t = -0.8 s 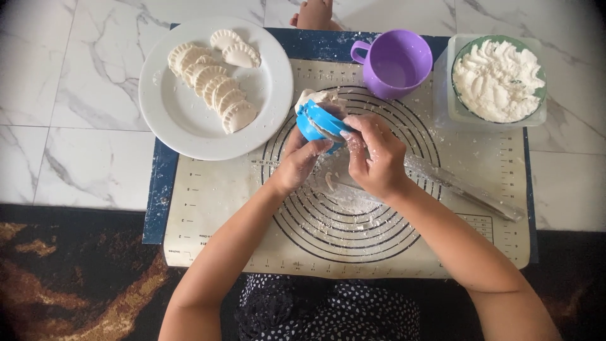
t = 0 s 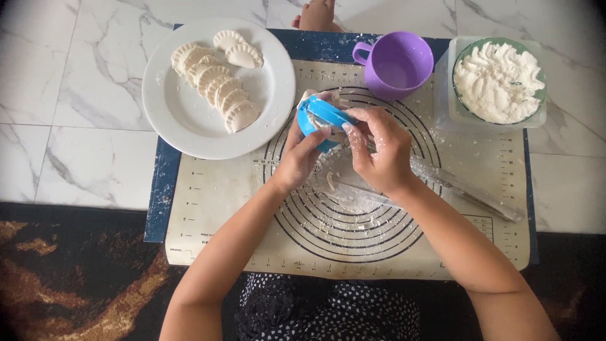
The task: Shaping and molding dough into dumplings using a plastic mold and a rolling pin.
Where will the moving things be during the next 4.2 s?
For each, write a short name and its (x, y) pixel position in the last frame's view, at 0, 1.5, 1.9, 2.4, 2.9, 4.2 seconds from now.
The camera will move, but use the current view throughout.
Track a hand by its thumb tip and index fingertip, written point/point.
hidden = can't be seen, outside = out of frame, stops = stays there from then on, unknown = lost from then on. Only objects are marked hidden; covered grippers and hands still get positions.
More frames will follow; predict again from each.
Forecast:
blue plastic dumpling mold: (322, 121) (321, 115) (305, 104) (307, 113) (303, 116) (288, 124)
clear plastic knife: (365, 194) (365, 194) (342, 188) (356, 136) hidden (300, 144)
dough dumpling: (322, 125) (324, 124) (311, 111) hidden hidden hidden
left hand: (327, 136)/(327, 95) (302, 108)/(313, 94) (285, 94)/(288, 77) (307, 101)/(306, 84) (297, 104)/(303, 112) (265, 107)/(287, 102)
right hand: (346, 125)/(346, 113) (350, 111)/(353, 92) (353, 194)/(353, 185) (398, 161)/(377, 135) (368, 149)/(353, 130) (325, 164)/(315, 143)

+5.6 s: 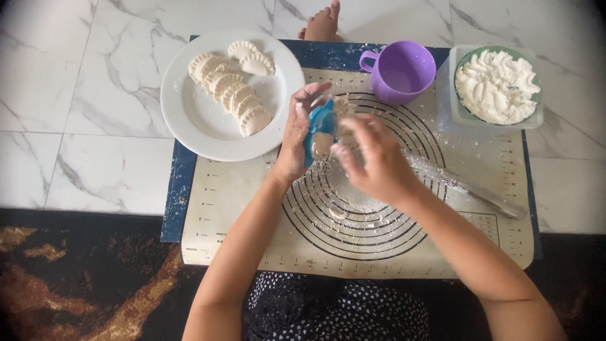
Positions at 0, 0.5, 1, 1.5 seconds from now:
blue plastic dumpling mold: (320, 128) (323, 127) (317, 126) (291, 114)
dough dumpling: (322, 145) (325, 145) (325, 150) (350, 135)
left hand: (305, 109)/(321, 82) (303, 107)/(317, 80) (299, 103)/(312, 77) (253, 94)/(279, 71)
right hand: (340, 144)/(338, 123) (317, 157)/(325, 136) (315, 161)/(321, 139) (351, 125)/(337, 123)

